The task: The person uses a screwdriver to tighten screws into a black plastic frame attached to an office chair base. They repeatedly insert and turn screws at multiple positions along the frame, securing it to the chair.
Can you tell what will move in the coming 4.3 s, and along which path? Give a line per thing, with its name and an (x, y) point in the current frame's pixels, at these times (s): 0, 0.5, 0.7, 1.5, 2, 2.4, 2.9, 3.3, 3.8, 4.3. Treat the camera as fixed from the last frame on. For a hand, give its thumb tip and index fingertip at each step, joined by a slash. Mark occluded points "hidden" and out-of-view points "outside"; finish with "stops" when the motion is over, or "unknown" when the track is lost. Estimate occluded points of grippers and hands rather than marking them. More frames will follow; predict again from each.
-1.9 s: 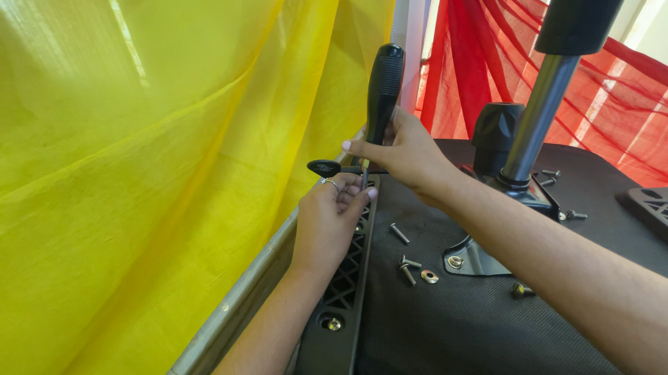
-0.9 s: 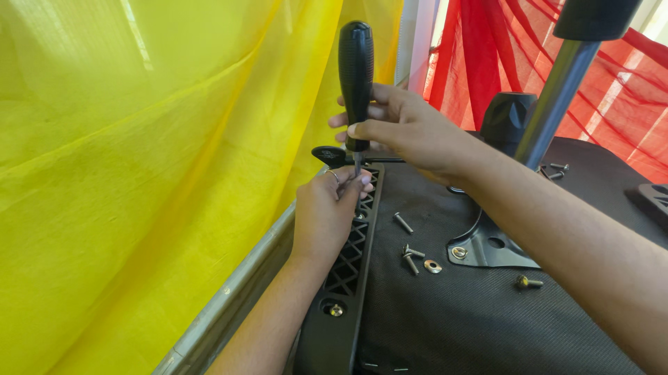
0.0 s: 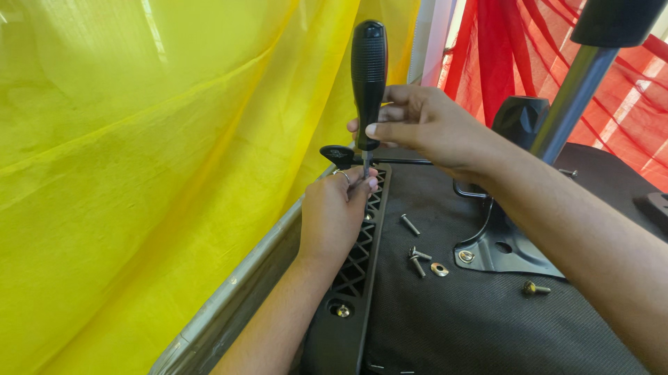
black-handled screwdriver: (368, 96) (380, 99) (373, 96) (369, 99) (372, 102) (363, 100) (374, 99) (380, 104) (361, 97) (358, 97)
right hand: (372, 129)/(358, 100) (362, 135)/(373, 118) (369, 131)/(357, 110) (362, 139)/(351, 111) (349, 144)/(379, 116) (352, 134)/(353, 108) (355, 141)/(383, 119) (346, 149)/(354, 122) (353, 148)/(354, 123) (363, 136)/(350, 113)

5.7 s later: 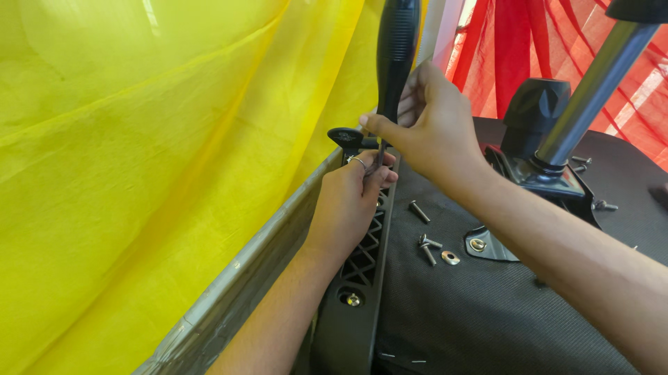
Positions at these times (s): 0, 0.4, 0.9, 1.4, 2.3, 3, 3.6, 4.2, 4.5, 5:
black-handled screwdriver: (392, 77) (387, 77) (389, 80) (388, 76) (393, 86) (405, 83) (405, 83) (409, 82) (421, 84) (410, 77)
right hand: (368, 120)/(406, 102) (379, 127)/(372, 94) (369, 129)/(386, 111) (393, 102)/(378, 85) (373, 122)/(389, 101) (377, 124)/(416, 69) (392, 112)/outside (399, 101)/outside (391, 91)/outside (400, 90)/outside

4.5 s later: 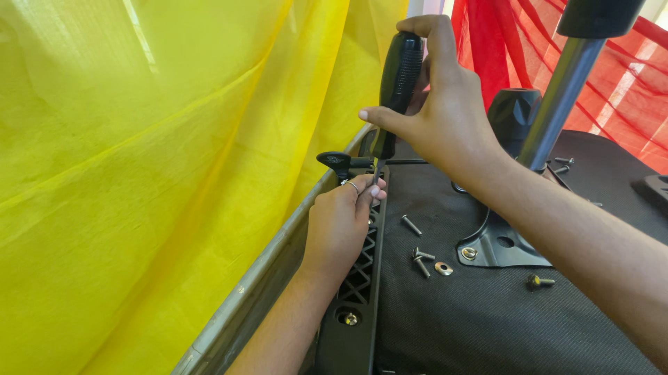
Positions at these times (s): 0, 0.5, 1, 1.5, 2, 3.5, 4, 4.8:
black-handled screwdriver: (395, 102) (382, 97) (377, 98) (374, 104) (374, 102) (358, 113) (372, 110) (365, 109)
right hand: (366, 112)/(407, 22) (373, 111)/(387, 18) (374, 113)/(380, 18) (368, 141)/(393, 29) (356, 146)/(360, 97) (357, 161)/(356, 129) (364, 158)/(361, 141) (353, 156)/(383, 138)

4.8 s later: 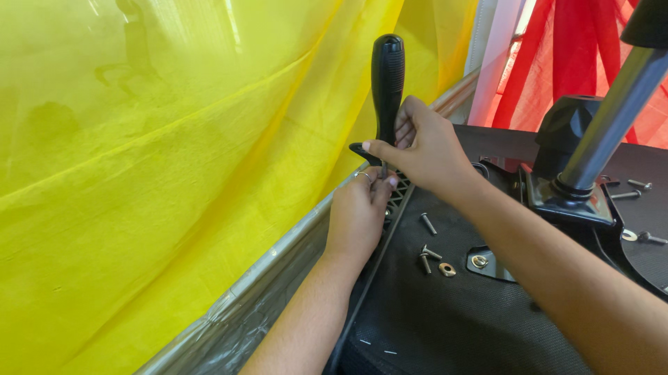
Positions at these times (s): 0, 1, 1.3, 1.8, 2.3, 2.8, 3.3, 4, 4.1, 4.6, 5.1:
black-handled screwdriver: (387, 106) (381, 105) (383, 106) (381, 107) (383, 107) (394, 112) (374, 107) (366, 114) (369, 113) stops
left hand: (393, 181)/(391, 179) (383, 178)/(386, 173) (380, 178)/(387, 173) (382, 179)/(386, 174) (378, 179)/(385, 173) (381, 182)/(386, 175) (375, 179)/(385, 175) (380, 174)/(383, 174) stops
right hand: (370, 148)/(401, 135) (377, 140)/(364, 131) (376, 150)/(366, 123) (378, 144)/(365, 123) (381, 134)/(370, 121) (376, 139)/(378, 124) (368, 141)/(363, 125) (364, 154)/(364, 124) (367, 152)/(356, 125) (366, 150)/(361, 123) (366, 143)/(362, 128)

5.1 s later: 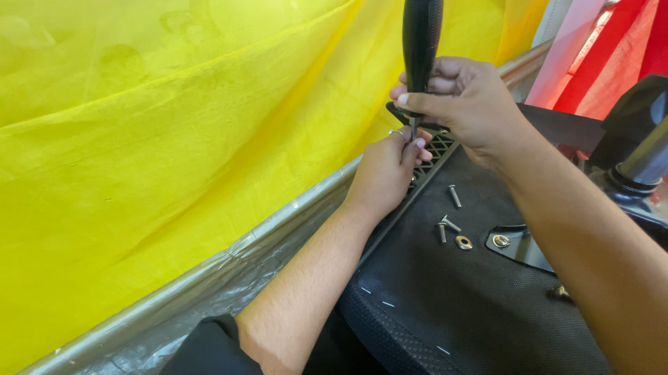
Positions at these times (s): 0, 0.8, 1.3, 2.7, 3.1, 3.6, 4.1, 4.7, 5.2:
black-handled screwdriver: (420, 65) (426, 60) (446, 61) (460, 60) (430, 59) (430, 58) (450, 57) (437, 55) (429, 56)
left hand: (420, 140)/(425, 140) (420, 140)/(429, 139) (431, 149)/(428, 141) (429, 150)/(438, 136) (421, 147)/(431, 131) (426, 138)/(428, 131) stops
right hand: (406, 99)/(404, 83) (410, 96)/(413, 67) (415, 100)/(430, 82) (417, 86)/(440, 80) (430, 91)/(432, 69) (415, 98)/(409, 63) (422, 85)/(432, 60) (419, 96)/(423, 57) (411, 105)/(418, 86)

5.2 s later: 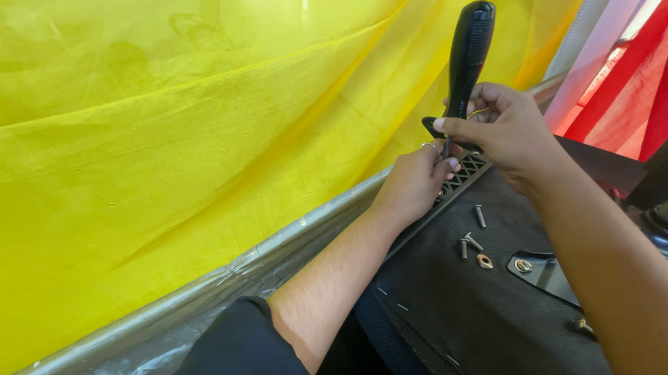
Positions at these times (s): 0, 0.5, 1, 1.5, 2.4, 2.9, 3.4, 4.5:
black-handled screwdriver: (462, 79) (470, 76) (475, 75) (462, 76) (484, 79) (454, 75) (456, 77) (473, 78)
right hand: (441, 126)/(448, 107) (448, 117)/(454, 101) (458, 111)/(453, 97) (456, 113)/(451, 95) (441, 118)/(458, 98) (443, 114)/(447, 90) (447, 122)/(445, 102) (463, 107)/(458, 97)

